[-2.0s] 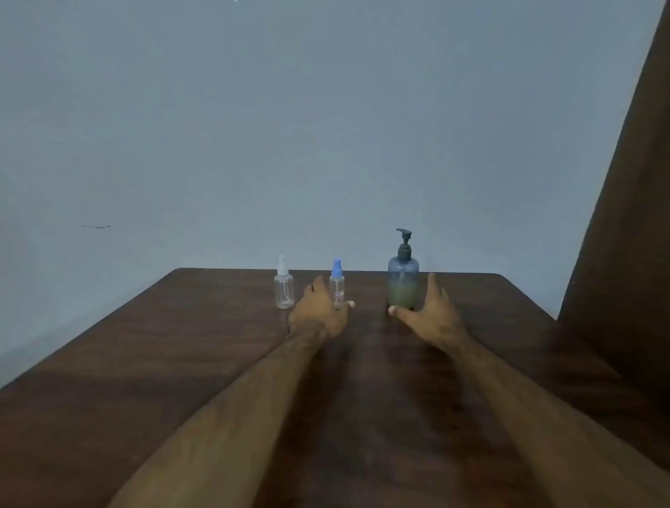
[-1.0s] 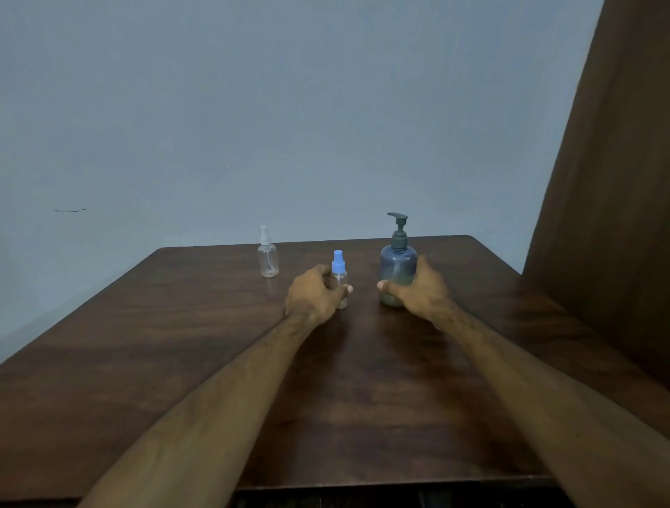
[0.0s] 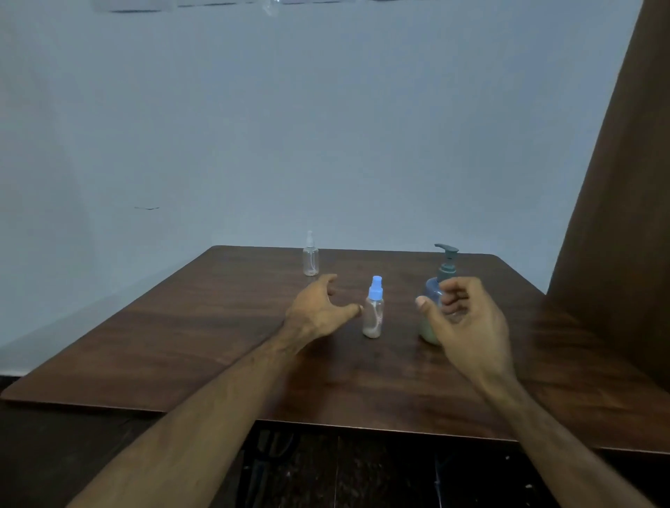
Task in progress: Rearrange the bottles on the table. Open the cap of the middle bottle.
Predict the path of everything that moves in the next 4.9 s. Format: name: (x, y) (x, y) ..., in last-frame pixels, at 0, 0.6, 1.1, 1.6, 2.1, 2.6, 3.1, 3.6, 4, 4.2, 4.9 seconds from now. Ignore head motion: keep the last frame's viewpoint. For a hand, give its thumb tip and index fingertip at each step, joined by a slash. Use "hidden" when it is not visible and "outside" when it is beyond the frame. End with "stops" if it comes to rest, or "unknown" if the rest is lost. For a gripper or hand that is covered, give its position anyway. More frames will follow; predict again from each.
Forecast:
clear spray bottle with white cap: (311, 257) (311, 257) (311, 260) (302, 300) (329, 309) (323, 304) stops
left hand: (362, 307)/(335, 276) (299, 263)/(282, 253) (319, 265)/(308, 256) (314, 313)/(301, 295) (339, 323)/(329, 302) (328, 301)/(297, 277) (387, 326)/(363, 300) (378, 320)/(368, 314) (378, 323)/(370, 313) stops
right hand: (419, 300)/(442, 290) (310, 276)/(335, 257) (317, 277)/(336, 254) (330, 315)/(337, 290) (411, 329)/(423, 315) (406, 321)/(422, 308) (362, 297)/(369, 294) (367, 299)/(369, 300) (367, 300)/(374, 296) (370, 298)/(376, 279) (374, 295)/(379, 270)

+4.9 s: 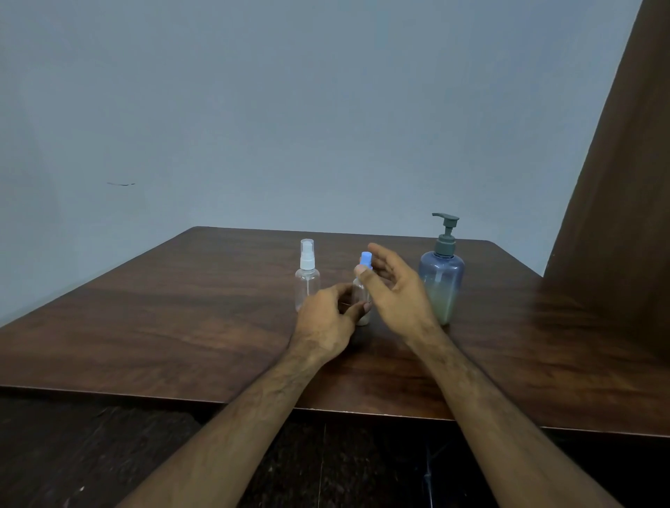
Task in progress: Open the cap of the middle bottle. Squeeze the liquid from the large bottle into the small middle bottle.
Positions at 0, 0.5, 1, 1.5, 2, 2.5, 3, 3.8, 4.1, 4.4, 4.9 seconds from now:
small clear bottle: (361, 301) (361, 301) (362, 298) (349, 295) (354, 295) (356, 295) (357, 291) (377, 308) stops
blue spray cap with tube: (365, 261) (364, 263) (379, 243) (395, 259) (380, 312) (370, 308) (370, 308) hidden hidden hidden hidden
large blue pump bottle: (441, 278) (441, 278) (441, 278) (441, 278) (441, 278) (441, 278) (434, 282) (449, 306) (450, 316) stops
left hand: (367, 300)/(364, 290) (368, 300)/(365, 291) (364, 300)/(363, 294) (351, 299)/(349, 304) (354, 304)/(355, 301) (358, 301)/(358, 297) (359, 299)/(360, 296) (380, 312)/(383, 299) stops
right hand: (364, 269)/(370, 243) (365, 276)/(365, 250) (374, 250)/(374, 235) (393, 260)/(390, 257) (370, 308)/(370, 299) (406, 265)/(450, 210) (414, 259)/(428, 246) (414, 220)/(412, 282) (403, 239)/(404, 292) (395, 245)/(404, 295) (402, 257)/(410, 297)

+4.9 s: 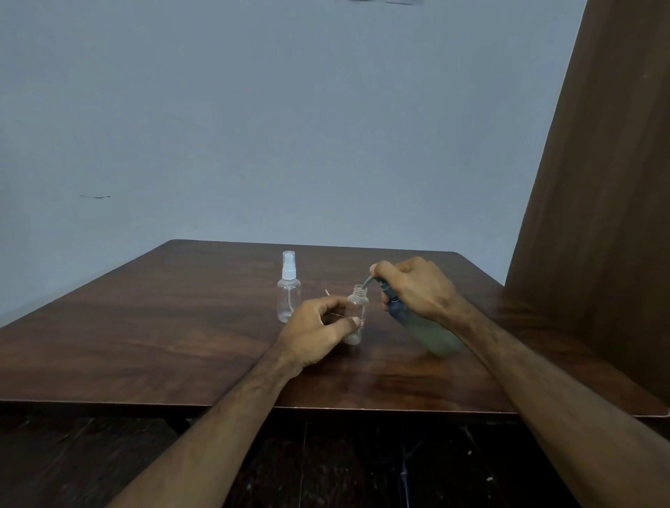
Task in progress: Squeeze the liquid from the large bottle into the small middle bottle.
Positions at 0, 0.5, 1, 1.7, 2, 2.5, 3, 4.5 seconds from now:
large blue pump bottle: (417, 320) (411, 325) (415, 326) (414, 330) (415, 330) (417, 333) (416, 336) (416, 341)
right hand: (375, 266)/(383, 302) (363, 252)/(383, 304) (366, 259)/(384, 302) (365, 260)/(382, 302) (372, 267)/(380, 302) (371, 266)/(383, 306) (367, 266)/(383, 307) (366, 262)/(390, 306)

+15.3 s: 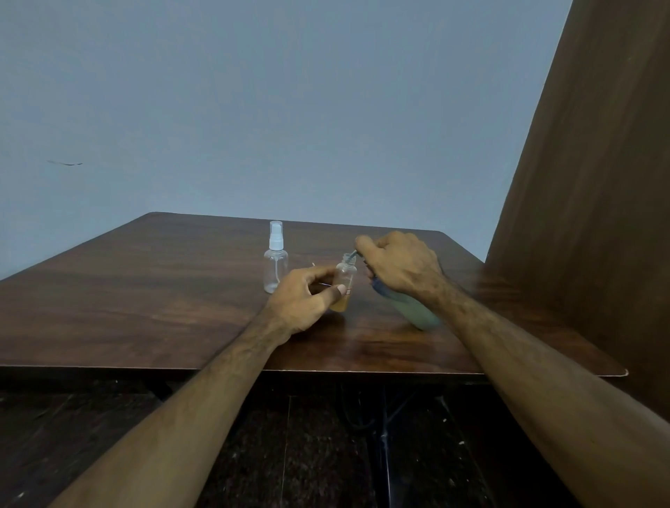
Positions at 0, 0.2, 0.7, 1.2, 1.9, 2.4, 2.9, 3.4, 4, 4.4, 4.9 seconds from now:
right hand: (362, 239)/(375, 278) (355, 234)/(369, 274) (357, 238)/(371, 273) (355, 239)/(369, 276) (346, 235)/(370, 274) (349, 232)/(372, 274) (348, 229)/(372, 274) (351, 228)/(372, 273) stops

